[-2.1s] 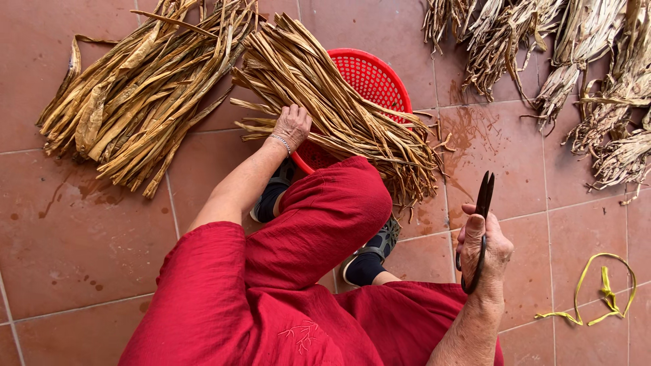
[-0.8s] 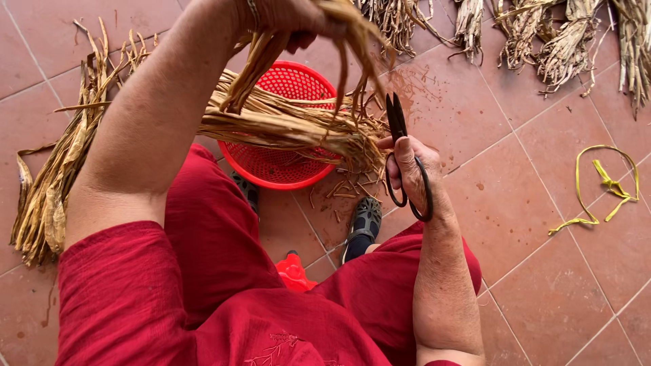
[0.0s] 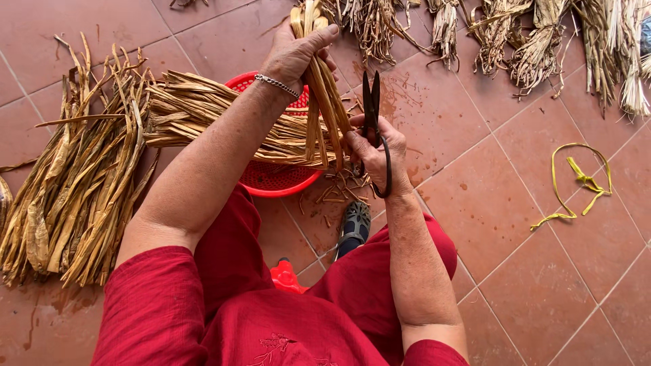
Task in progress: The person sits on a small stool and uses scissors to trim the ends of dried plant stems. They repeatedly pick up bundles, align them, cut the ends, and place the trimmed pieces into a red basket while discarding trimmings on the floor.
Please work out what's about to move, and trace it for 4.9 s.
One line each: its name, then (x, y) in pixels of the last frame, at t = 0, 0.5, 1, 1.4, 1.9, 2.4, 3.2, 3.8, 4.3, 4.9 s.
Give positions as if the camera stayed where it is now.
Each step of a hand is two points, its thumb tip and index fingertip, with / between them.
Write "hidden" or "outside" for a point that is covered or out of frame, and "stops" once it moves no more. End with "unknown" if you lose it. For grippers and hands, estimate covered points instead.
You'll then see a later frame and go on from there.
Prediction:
black metal scissors: (371, 130) (384, 137) (394, 123) (392, 126) (333, 174) (392, 160) (392, 165) (394, 167) (394, 166) (424, 163)
small bunch of dried stems: (316, 69) (310, 64) (371, 117) (362, 130) (324, 80) (346, 96) (365, 123) (368, 115) (372, 116) (373, 122)
left hand: (333, 28)/(317, 23) (334, 32)/(329, 43) (370, 134)/(368, 112) (349, 93)/(358, 122) (333, 54)/(342, 58) (357, 98)/(366, 87) (368, 119)/(371, 125) (373, 116)/(393, 105) (385, 116)/(398, 96) (378, 128)/(390, 110)
right hand: (348, 134)/(351, 123) (372, 123)/(367, 124) (378, 109)/(377, 113) (368, 129)/(373, 122) (320, 176)/(330, 157) (385, 152)/(377, 142) (377, 158)/(393, 147) (384, 157)/(384, 157) (391, 157)/(387, 154) (417, 151)/(423, 150)

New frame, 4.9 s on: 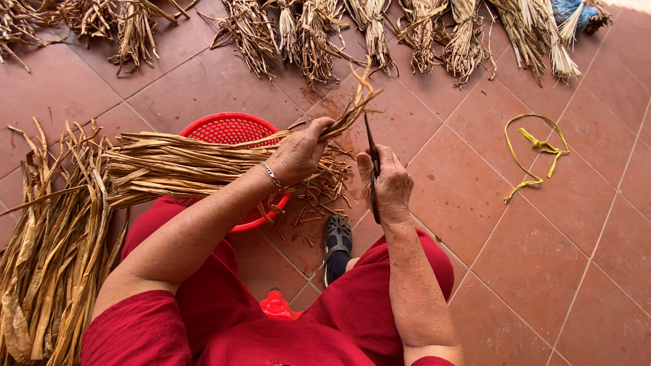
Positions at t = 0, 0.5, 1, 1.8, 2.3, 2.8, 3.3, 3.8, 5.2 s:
black metal scissors: (373, 163) (363, 168) (376, 166) (350, 173) (347, 172) (344, 172) (344, 171) (340, 173) (349, 170)
small bunch of dried stems: (318, 137) (314, 144) (298, 139) (288, 144) stops
left hand: (325, 142)/(330, 123) (324, 148)/(333, 127) (317, 127)/(319, 127) (315, 134)/(320, 130) (313, 137)/(320, 135) (314, 131)/(320, 129) (318, 132)/(320, 132) (318, 134)/(321, 133) (314, 128)/(315, 130)
right hand: (360, 153)/(370, 151) (348, 158)/(365, 157) (373, 154)/(362, 162) (345, 159)/(337, 169) (344, 160)/(337, 178) (347, 158)/(326, 170) (350, 157)/(326, 170) (341, 160)/(330, 179) (361, 154)/(339, 178)

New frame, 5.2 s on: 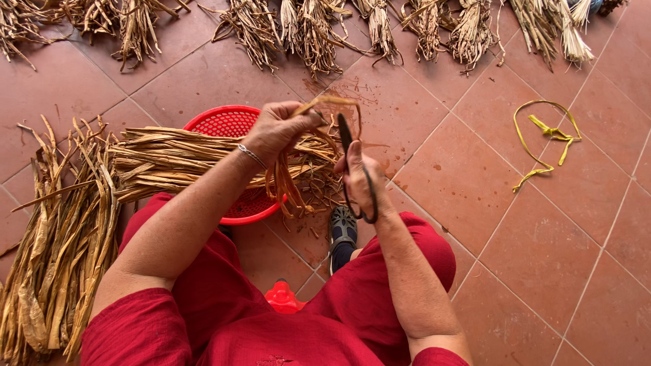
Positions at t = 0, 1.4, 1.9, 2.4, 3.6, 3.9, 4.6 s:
black metal scissors: (351, 163) (341, 159) (360, 161) (327, 171) (375, 148) (372, 151) (370, 157)
small bunch of dried stems: (287, 132) (256, 132) (234, 113) (227, 116) (58, 201) (30, 216) (88, 240)
left hand: (315, 119)/(317, 120) (275, 104)/(287, 118) (241, 76)/(256, 88) (223, 72)/(242, 89) outside (39, 222)/(20, 220) (106, 240)/(106, 233)
right hand: (364, 146)/(341, 171) (367, 136)/(321, 160) (382, 138)/(343, 159) (344, 146)/(309, 172) (382, 119)/(361, 145) (371, 120)/(360, 149) (363, 129)/(362, 159)

